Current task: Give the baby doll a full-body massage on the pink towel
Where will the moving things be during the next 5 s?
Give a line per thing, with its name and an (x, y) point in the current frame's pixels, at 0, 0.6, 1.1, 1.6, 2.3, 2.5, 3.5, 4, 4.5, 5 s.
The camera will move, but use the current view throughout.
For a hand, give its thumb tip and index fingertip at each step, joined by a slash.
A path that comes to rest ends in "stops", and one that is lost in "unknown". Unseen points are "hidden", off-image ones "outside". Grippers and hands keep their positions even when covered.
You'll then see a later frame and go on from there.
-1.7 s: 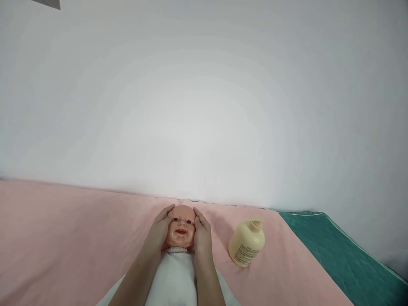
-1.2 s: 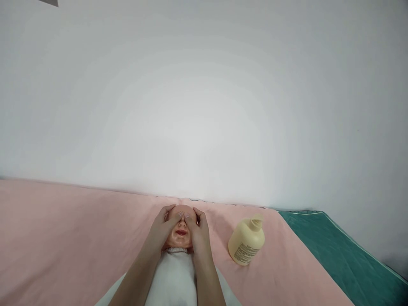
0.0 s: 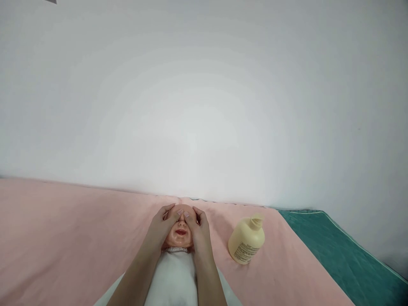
left hand: (180, 207)/(175, 205) (175, 206)/(175, 203) (175, 202)/(177, 207) (179, 208)/(175, 204) (174, 205)/(175, 204) (178, 204)/(177, 205) (172, 210)/(174, 204) (180, 208)/(175, 205) (178, 208)/(175, 205) (175, 207)/(175, 204)

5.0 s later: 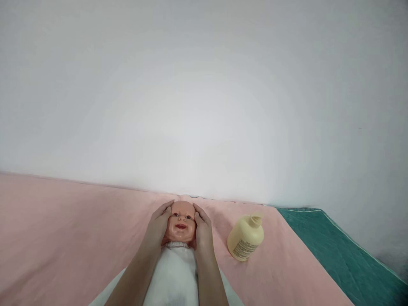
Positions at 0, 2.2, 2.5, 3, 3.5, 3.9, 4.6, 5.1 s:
baby doll in white onesie: (174, 274) (178, 260) (176, 262) (175, 260) (174, 269) stops
left hand: (175, 204)/(174, 202) (171, 213)/(170, 209) (175, 227)/(168, 212) (171, 232)/(164, 216) (168, 227)/(164, 212) (175, 230)/(163, 212) (169, 227)/(162, 212) (164, 222)/(164, 212)

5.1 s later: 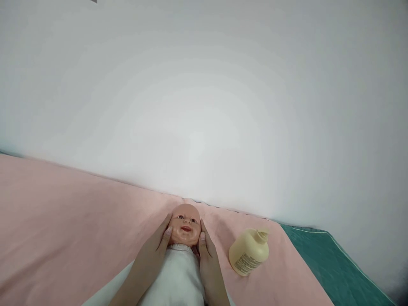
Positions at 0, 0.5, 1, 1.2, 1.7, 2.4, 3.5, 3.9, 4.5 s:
left hand: (170, 225)/(170, 214) (178, 236)/(170, 215) (172, 226)/(169, 214) (171, 226)/(170, 214) (178, 234)/(169, 215) (173, 229)/(169, 214) (177, 235)/(170, 215) (175, 230)/(170, 214) (178, 235)/(169, 215)
right hand: (203, 229)/(202, 218) (190, 235)/(201, 218) (198, 231)/(202, 218) (201, 231)/(202, 219) (189, 236)/(202, 218) (198, 231)/(202, 218) (189, 236)/(201, 218) (198, 231)/(202, 219) (191, 234)/(202, 218)

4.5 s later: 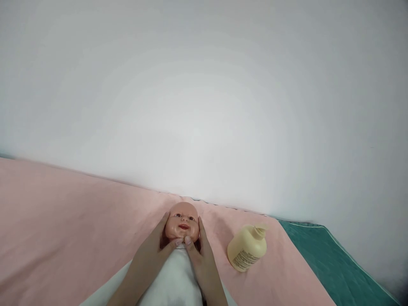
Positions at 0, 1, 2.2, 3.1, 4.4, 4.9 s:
baby doll in white onesie: (175, 276) (175, 277) (174, 277) (167, 301) stops
left hand: (176, 233)/(166, 213) (168, 225)/(167, 212) (169, 225)/(166, 212) (164, 223)/(159, 204) (256, 214)/(254, 236) unknown
right hand: (189, 232)/(200, 216) (201, 227)/(200, 216) (199, 228)/(200, 217) (212, 230)/(211, 217) (268, 246)/(268, 225) unknown

